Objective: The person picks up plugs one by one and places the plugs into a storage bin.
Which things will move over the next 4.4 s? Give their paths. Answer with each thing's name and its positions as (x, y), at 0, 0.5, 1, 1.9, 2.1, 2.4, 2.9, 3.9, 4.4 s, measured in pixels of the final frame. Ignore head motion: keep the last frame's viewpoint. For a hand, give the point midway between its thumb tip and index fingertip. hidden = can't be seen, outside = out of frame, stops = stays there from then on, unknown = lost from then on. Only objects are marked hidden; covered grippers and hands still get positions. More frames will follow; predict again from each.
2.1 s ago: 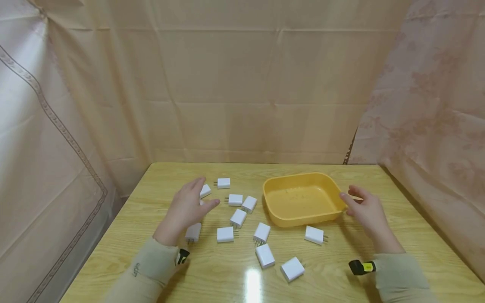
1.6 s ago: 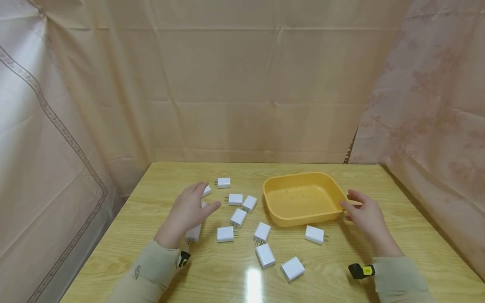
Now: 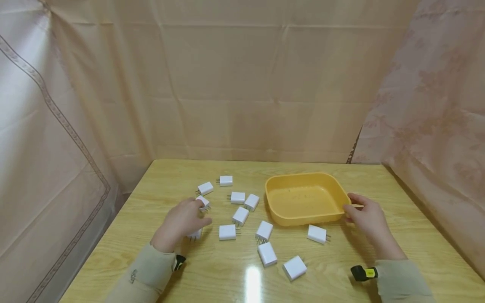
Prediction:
white charger plug: (196, 234) (196, 234) (196, 234) (198, 227) (198, 226) (199, 226) (200, 218) (207, 195) (214, 188)
left hand: (208, 215) (205, 222) (203, 225) (200, 229) (200, 229) (200, 228) (202, 219) (210, 193) (218, 186)

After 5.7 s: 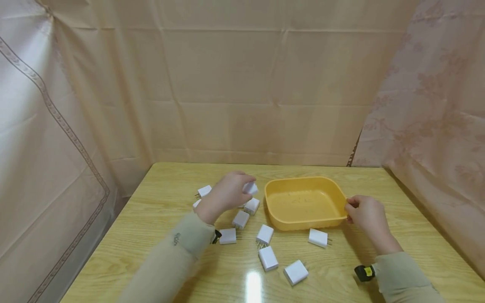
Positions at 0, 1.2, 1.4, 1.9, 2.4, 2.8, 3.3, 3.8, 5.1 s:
white charger plug: (251, 189) (277, 195) (282, 198) (286, 200) (287, 207) (288, 209) (288, 215) stops
left hand: (254, 188) (279, 195) (284, 196) (286, 198) (288, 208) (288, 211) (291, 207) (287, 204) (259, 193)

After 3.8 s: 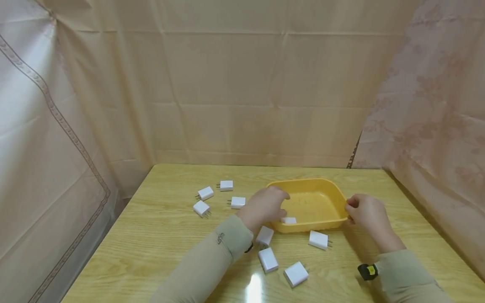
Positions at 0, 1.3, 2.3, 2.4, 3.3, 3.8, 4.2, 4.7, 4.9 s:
left hand: (288, 205) (260, 194) (238, 193) (236, 194) (223, 194) (218, 197) (214, 199) (211, 201) (210, 203)

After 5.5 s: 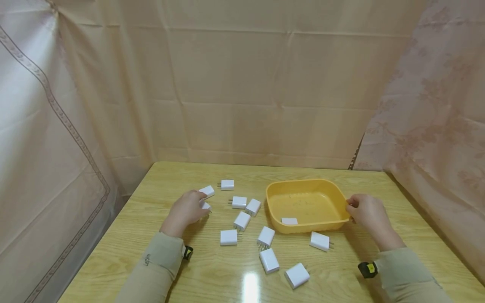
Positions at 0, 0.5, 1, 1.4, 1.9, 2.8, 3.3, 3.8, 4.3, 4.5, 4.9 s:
white charger plug: (205, 206) (205, 207) (205, 207) (205, 207) (205, 204) (211, 199) (219, 193) (230, 188) (240, 186) (244, 186) (254, 185)
left hand: (209, 203) (208, 204) (207, 205) (207, 205) (206, 202) (214, 198) (222, 192) (233, 187) (242, 184) (246, 184) (256, 184)

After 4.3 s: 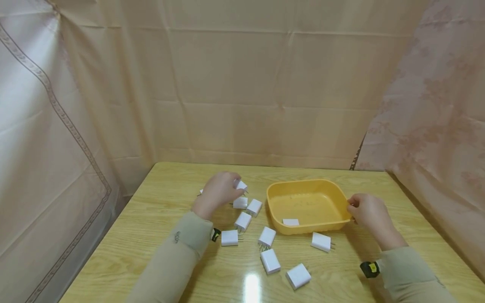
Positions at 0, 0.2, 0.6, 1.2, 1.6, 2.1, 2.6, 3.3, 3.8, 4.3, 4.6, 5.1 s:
white charger plug: (241, 186) (245, 186) (255, 186) (269, 189) (276, 192) (283, 197) (284, 201) (282, 209) (281, 210) (277, 208) stops
left hand: (243, 185) (247, 184) (257, 184) (270, 188) (278, 191) (284, 198) (282, 202) (281, 204) (282, 203) (281, 197) (277, 194) (268, 189)

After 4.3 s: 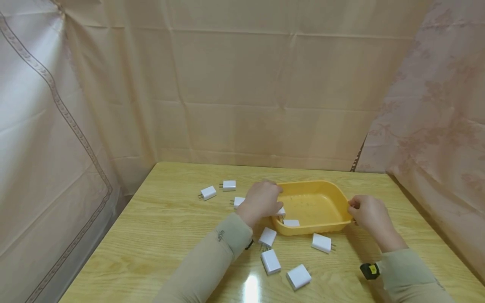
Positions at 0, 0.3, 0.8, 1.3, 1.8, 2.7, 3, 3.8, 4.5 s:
left hand: (282, 198) (278, 195) (269, 190) (255, 187) (244, 185) (221, 184) (219, 184) (217, 185) (214, 186)

